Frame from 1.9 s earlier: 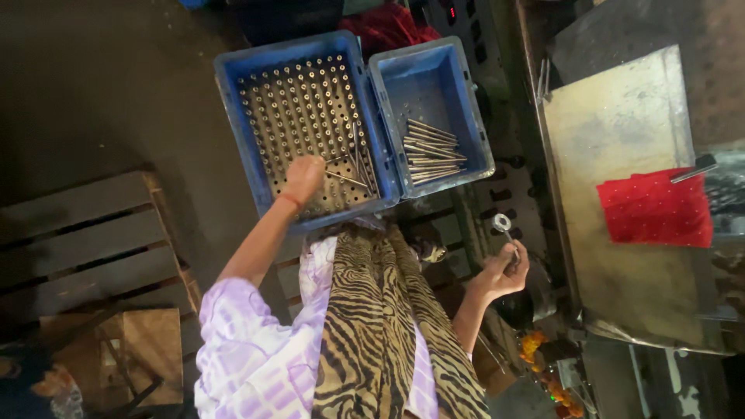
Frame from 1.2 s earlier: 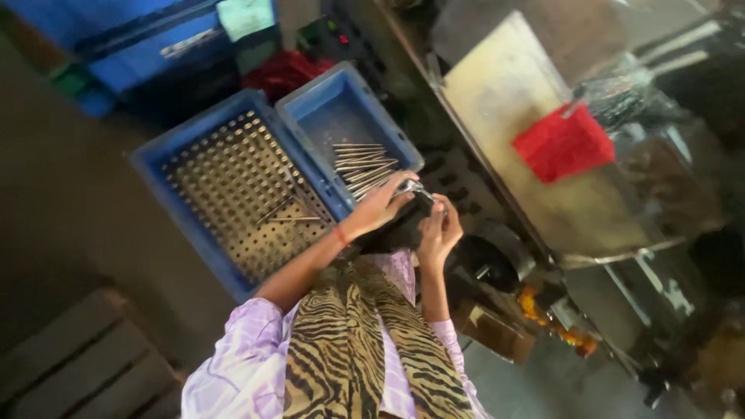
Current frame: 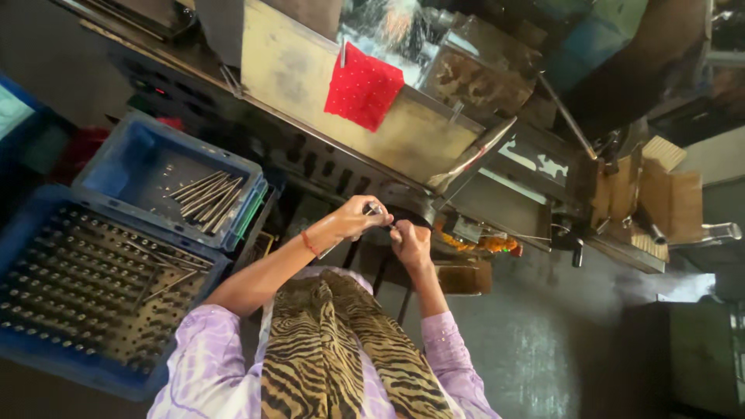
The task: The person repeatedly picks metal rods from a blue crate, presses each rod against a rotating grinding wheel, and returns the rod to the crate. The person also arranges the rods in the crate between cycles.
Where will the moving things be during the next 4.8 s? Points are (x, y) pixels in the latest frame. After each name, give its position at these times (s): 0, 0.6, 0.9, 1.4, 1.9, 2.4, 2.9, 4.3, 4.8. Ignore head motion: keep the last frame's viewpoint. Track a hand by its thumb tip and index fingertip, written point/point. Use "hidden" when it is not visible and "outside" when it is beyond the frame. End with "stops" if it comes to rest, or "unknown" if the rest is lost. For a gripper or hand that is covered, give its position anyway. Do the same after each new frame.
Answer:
steel ring clamp with screw: (372, 209) (403, 230) (396, 220) (395, 225) (387, 226) (256, 222) (222, 202) hidden hidden
steel rod: (343, 236) (384, 248) (375, 246) (377, 257) (374, 245) (268, 240) (235, 223) (403, 24) (401, 27)
small dark tightening key: (392, 227) (422, 248) (417, 244) (418, 244) (411, 254) (401, 263) (345, 226) hidden hidden
left hand: (394, 216)/(387, 215) (422, 240)/(411, 233) (411, 226)/(404, 227) (411, 227)/(403, 230) (400, 225)/(394, 230) (249, 201)/(250, 218) (217, 180)/(219, 200) outside outside
right hand: (391, 226)/(397, 224) (420, 251)/(422, 247) (411, 240)/(413, 240) (423, 250)/(428, 260) (413, 248)/(412, 257) (388, 249)/(390, 260) (333, 213)/(340, 223) (593, 123)/(588, 147) (596, 127)/(589, 151)

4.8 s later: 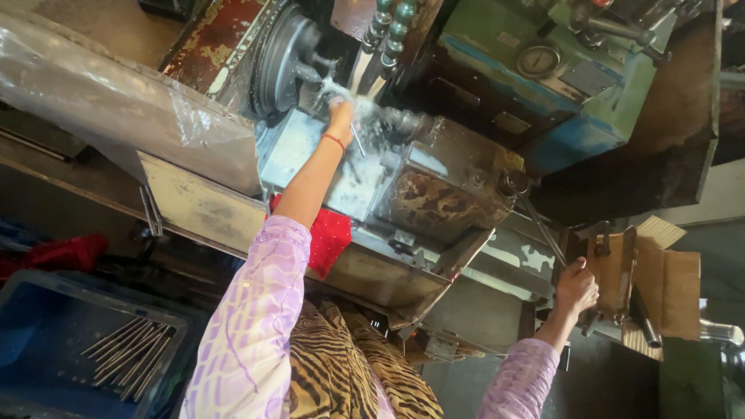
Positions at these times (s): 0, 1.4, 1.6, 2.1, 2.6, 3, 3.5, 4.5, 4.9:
steel ring clamp with screw: hidden (349, 78) (339, 84) (331, 86) (320, 86) (318, 87) (318, 87) hidden hidden
steel ring clamp with screw: (327, 85) (357, 80) (347, 86) (339, 87) (326, 86) (324, 88) (288, 174) (80, 382) (60, 402)
steel rod: (353, 135) (368, 101) (360, 104) (352, 105) (346, 98) (350, 98) (350, 98) hidden hidden
steel rod: (355, 99) (376, 104) (370, 105) (360, 105) (343, 100) (337, 107) (286, 190) (83, 403) (105, 404)
left hand: (352, 92)/(347, 86) (376, 81)/(361, 72) (369, 85)/(353, 77) (363, 88)/(342, 80) (352, 84)/(325, 72) (340, 68)/(321, 65) (312, 180)/(308, 189) (96, 365)/(91, 387) (81, 363)/(95, 371)
right hand: (585, 250)/(577, 269) (590, 254)/(581, 267) (590, 253)/(581, 267) (592, 254)/(578, 269) (576, 259)/(570, 274) (561, 314)/(546, 314) (441, 353)/(438, 345) (140, 344)/(143, 357) (77, 390)/(76, 379)

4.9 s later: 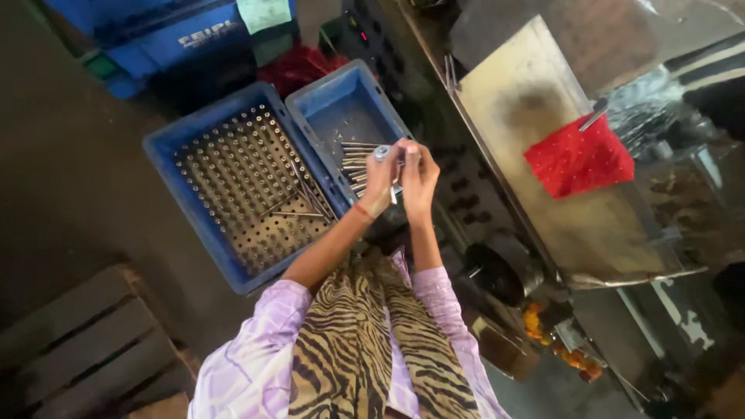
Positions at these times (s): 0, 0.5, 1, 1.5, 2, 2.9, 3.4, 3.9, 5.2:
steel ring clamp with screw: (383, 154) (380, 154) (462, 164) (437, 213) (419, 208) (437, 227) (443, 211) (449, 239) (447, 231)
steel rod: (389, 178) (378, 182) (372, 191) hidden hidden hidden hidden hidden hidden
steel rod: hidden hidden hidden (288, 216) (350, 198) (412, 232) (411, 228) (426, 248) (425, 241)
left hand: (398, 141)/(397, 153) (395, 147)/(394, 163) (382, 191)/(384, 188) (298, 212)/(302, 204) (359, 201)/(357, 194) (437, 243)/(447, 223) (457, 231)/(451, 226) (467, 259)/(461, 246) (463, 239)/(455, 238)
right hand: (416, 149)/(403, 146) (407, 165)/(405, 160) (474, 184)/(475, 182) (456, 229)/(454, 225) (440, 225)/(438, 219) (458, 246)/(450, 241) (457, 243)/(457, 244) (458, 269)/(466, 266) (445, 272)/(452, 284)

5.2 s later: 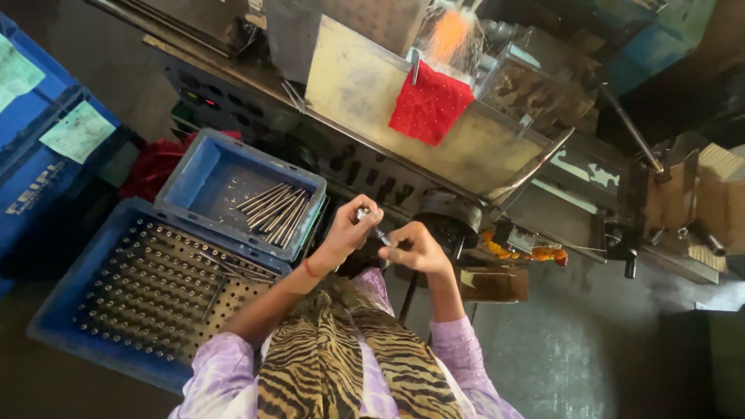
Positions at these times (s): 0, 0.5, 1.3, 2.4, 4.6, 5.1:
steel ring clamp with screw: (364, 215) (255, 233) (340, 124) hidden outside outside
steel rod: hidden hidden hidden (464, 12) (482, 5) (464, 11)
steel rod: (352, 235) (271, 254) (346, 157) (464, 40) (476, 6) (459, 12)
long metal lever: (633, 129) (633, 129) (633, 129) (630, 121) (629, 114) (630, 113)
small dark tightening key: (400, 244) (393, 263) (488, 170) hidden hidden hidden
left hand: (380, 213)/(373, 217) (248, 219)/(249, 234) (337, 112)/(335, 132) (468, 3)/(460, 2) outside outside
right hand: (384, 249)/(397, 256) (379, 258)/(391, 265) (476, 160)/(483, 168) (661, 135)/(650, 155) (669, 139)/(657, 153) (668, 137)/(655, 153)

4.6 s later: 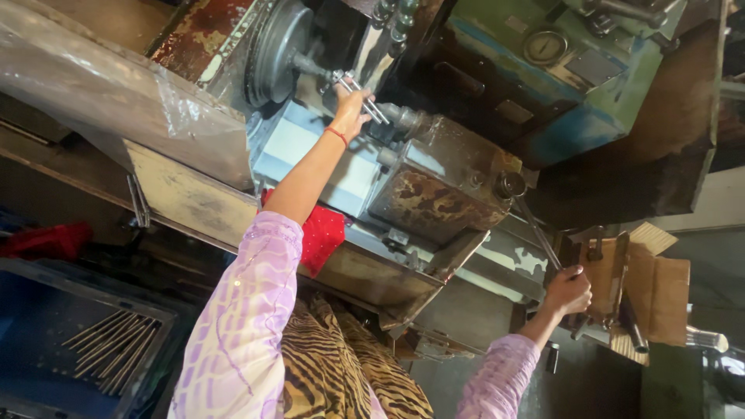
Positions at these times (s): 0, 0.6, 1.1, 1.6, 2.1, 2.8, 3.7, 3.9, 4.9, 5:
steel ring clamp with screw: (346, 78) (324, 81) (320, 80) (326, 90) (183, 240) (40, 367) (37, 360) (98, 355) (220, 394) (219, 387)
steel ring clamp with screw: (338, 78) (317, 81) (324, 75) hidden hidden hidden hidden hidden hidden hidden
steel rod: (367, 99) (351, 97) (342, 93) (335, 125) (178, 259) (42, 389) (91, 386) (85, 396) hidden hidden
long metal lever: (540, 234) (541, 236) (542, 241) (548, 253) stops
left hand: (382, 86)/(369, 87) (355, 84)/(335, 74) (349, 69)/(330, 65) (348, 96)/(345, 105) (208, 239)/(184, 240) (55, 351)/(48, 378) (109, 359)/(107, 358) (108, 398)/(108, 388) outside outside
right hand: (584, 262)/(572, 272) (583, 260)/(571, 272) (571, 265)/(569, 275) (438, 356)/(418, 352) (389, 330)/(374, 320) (99, 335)/(97, 346) (83, 371)/(92, 360) (142, 371)/(154, 351) (246, 402)/(249, 389) (247, 396)/(250, 383)

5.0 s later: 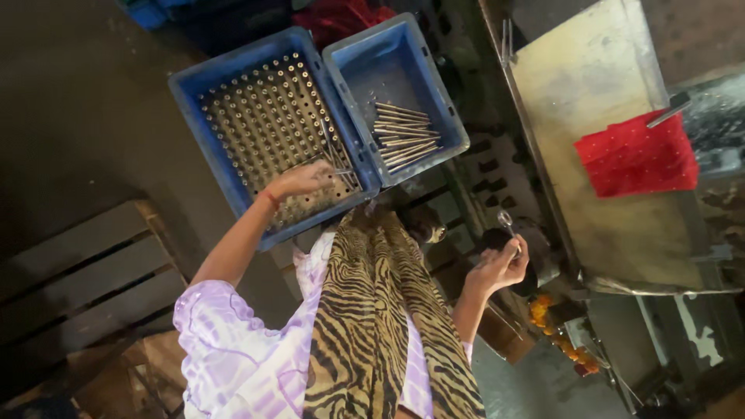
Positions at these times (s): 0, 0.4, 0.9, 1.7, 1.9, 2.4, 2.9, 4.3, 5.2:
steel ring clamp with screw: (505, 219) (486, 220) (491, 223) (479, 213) (481, 216) (482, 211) (478, 188) (497, 233) (544, 257)
steel rod: hidden hidden (284, 193) (320, 186) stops
steel rod: hidden hidden hidden hidden (263, 210) (312, 181) (446, 193) (476, 238) (509, 259)
left hand: (329, 181)/(328, 176) (317, 191)/(306, 197) (305, 189)/(291, 188) (279, 219)/(274, 220) (273, 217)/(271, 216) (304, 186)/(291, 184) (454, 195)/(466, 174) (505, 254)/(507, 239) (547, 275)/(553, 260)
right hand: (516, 241)/(514, 236) (497, 239)/(497, 234) (500, 242)/(501, 237) (488, 234)/(488, 228) (489, 235)/(490, 229) (490, 230)/(492, 224) (495, 219)/(494, 207) (501, 264)/(506, 263) (476, 263)/(470, 262)

